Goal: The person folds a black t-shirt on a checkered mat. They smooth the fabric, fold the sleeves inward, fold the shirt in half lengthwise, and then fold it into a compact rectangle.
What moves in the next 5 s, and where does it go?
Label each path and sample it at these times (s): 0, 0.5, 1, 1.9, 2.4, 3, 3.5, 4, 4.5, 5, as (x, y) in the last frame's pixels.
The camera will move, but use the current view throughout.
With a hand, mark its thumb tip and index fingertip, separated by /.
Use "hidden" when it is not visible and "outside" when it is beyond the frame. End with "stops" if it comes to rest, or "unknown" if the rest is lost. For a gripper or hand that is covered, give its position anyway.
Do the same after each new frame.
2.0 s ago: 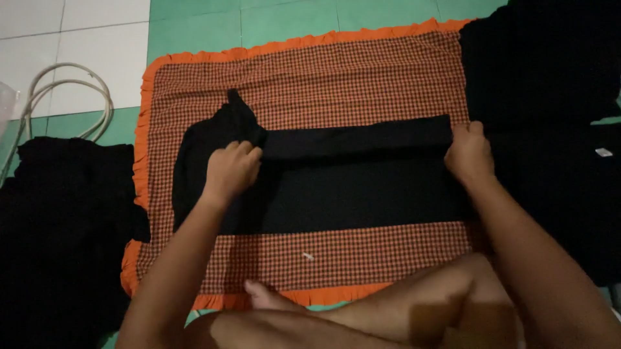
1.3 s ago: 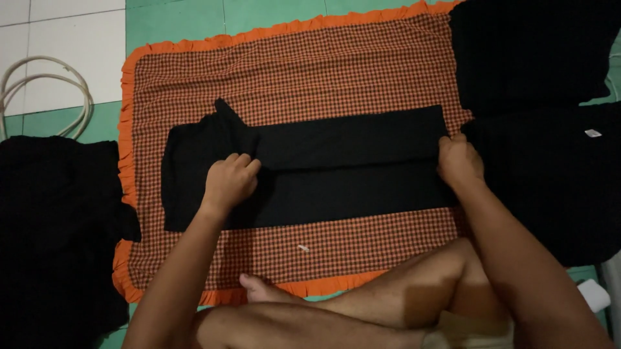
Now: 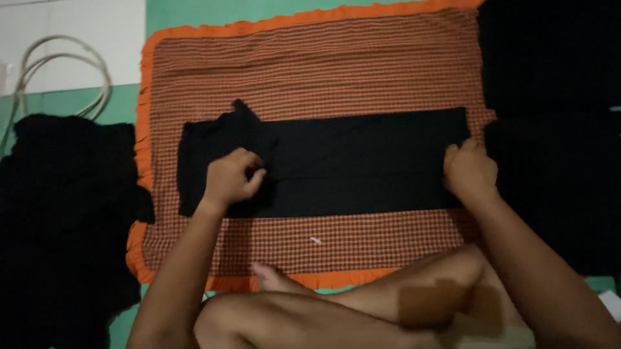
black t-shirt: (325, 166) (321, 169) (308, 166) (315, 168) (321, 171) (319, 171) (320, 172) (317, 172) (313, 173) (310, 173)
left hand: (262, 173)/(259, 166) (179, 155)/(177, 143) (185, 155)/(187, 142) (189, 152)/(187, 136) (190, 152)/(184, 136) (188, 151)/(186, 138) (177, 153)/(180, 141) (182, 156)/(183, 140) (184, 195)/(174, 172) (181, 210)/(176, 202)
right hand: (452, 153)/(458, 159) (266, 134)/(276, 114) (242, 125)/(242, 120) (242, 225)/(220, 220) (234, 236)/(225, 238) (241, 234)/(235, 234) (246, 229)/(240, 222) (234, 235)/(231, 227) (220, 211)/(211, 197) (194, 175)/(178, 147)

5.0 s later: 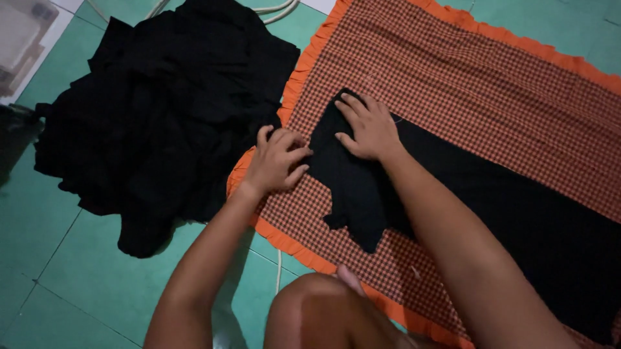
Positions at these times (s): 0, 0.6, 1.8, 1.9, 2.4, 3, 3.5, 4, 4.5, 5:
left hand: (308, 165)/(306, 154) (317, 154)/(309, 146) (327, 108)/(323, 98) (336, 105)/(335, 94) (340, 102)/(341, 90) (345, 98)/(344, 94) (341, 97)/(339, 86) (340, 103)/(343, 96) (339, 105)/(344, 94) (346, 113)/(343, 86)
right hand: (336, 138)/(338, 103) (337, 134)/(351, 98) (343, 132)/(356, 100) (345, 131)/(357, 100) (346, 130)/(360, 101) (346, 128)/(363, 99) (345, 129)/(358, 104) (344, 129)/(355, 101) (363, 108)/(360, 95) (491, 198)/(498, 177)

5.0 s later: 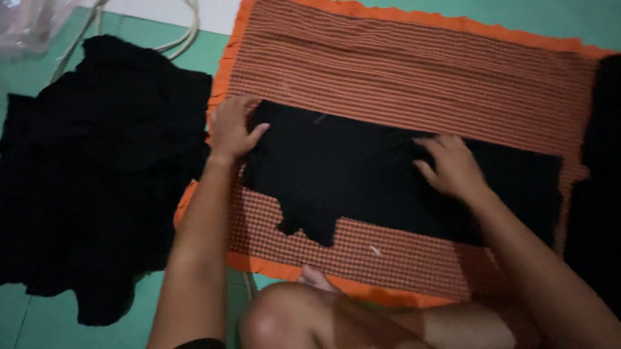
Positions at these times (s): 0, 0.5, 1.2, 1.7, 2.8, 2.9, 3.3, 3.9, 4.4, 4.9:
black t-shirt: (400, 180) (401, 179) (401, 179) (400, 178) (406, 182) (408, 182) (405, 181) (406, 182) (407, 182) (413, 184)
left hand: (267, 124)/(256, 100) (362, 188)/(364, 179) (368, 183)/(370, 176) (374, 195)/(379, 183) (392, 194)/(387, 194) (391, 194)/(384, 197) (386, 197)/(379, 198) (404, 202)/(402, 199) (406, 197)/(398, 198) (408, 205)/(401, 196)
right hand: (419, 164)/(419, 143) (522, 226)/(525, 209) (545, 209)/(547, 208) (543, 222)/(539, 212) (555, 225)/(552, 224) (556, 229)/(550, 228) (553, 230)/(559, 223) (498, 221)/(496, 217) (497, 221)/(499, 219) (520, 208)/(523, 204)

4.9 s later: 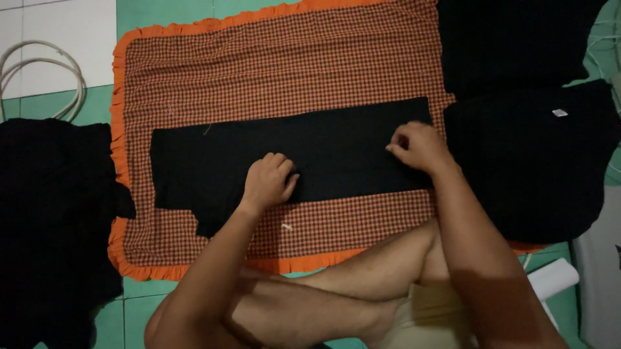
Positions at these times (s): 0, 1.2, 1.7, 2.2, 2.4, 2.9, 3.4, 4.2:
left hand: (297, 177)/(290, 171) (350, 158)/(333, 121) (352, 161)/(334, 122) (354, 161)/(335, 122) (353, 161)/(335, 122) (292, 165)/(283, 151) (264, 185)/(270, 172) (254, 184)/(262, 169)
right hand: (392, 147)/(394, 143) (379, 135)/(396, 106) (365, 152)/(384, 114) (382, 155)/(387, 116) (384, 161)/(393, 115) (384, 159)/(389, 112) (355, 172)/(353, 154) (354, 177)/(347, 166)

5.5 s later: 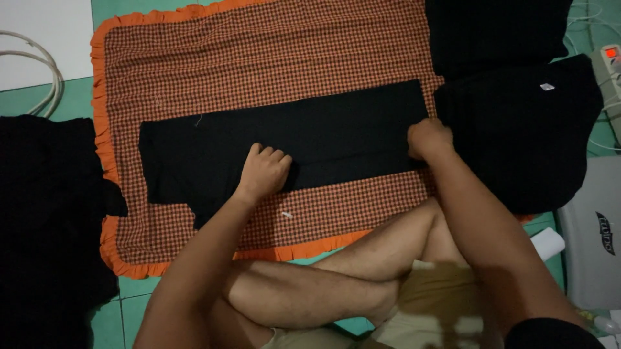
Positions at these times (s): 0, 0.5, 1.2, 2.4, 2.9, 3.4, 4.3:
left hand: (289, 163)/(285, 164) (269, 157)/(258, 122) (262, 161)/(240, 125) (351, 239)/(324, 252) unknown
right hand: (421, 148)/(421, 143) (345, 160)/(344, 106) (341, 159)/(344, 111) (341, 158)/(344, 107) (343, 159)/(346, 106) (342, 160)/(345, 108) (346, 159)/(350, 106)

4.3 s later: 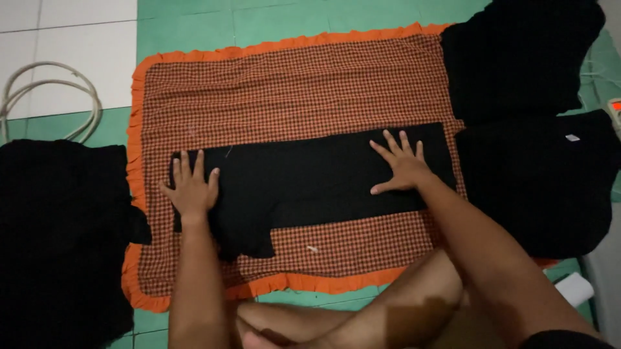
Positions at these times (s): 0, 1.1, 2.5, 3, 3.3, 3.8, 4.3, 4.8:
left hand: (216, 171)/(201, 154) (216, 226)/(212, 232) (212, 241)/(204, 244) (221, 253)/(218, 246) (228, 255)/(218, 250) (219, 265)/(215, 265) (218, 273)/(209, 282) (212, 208)/(195, 188)
right hand: (369, 195)/(372, 144) (265, 257)/(256, 233) (230, 272)/(231, 264) (273, 253)/(266, 234) (277, 247)/(272, 238) (278, 249)/(274, 241) (276, 251)/(275, 244) (252, 265)/(242, 252)

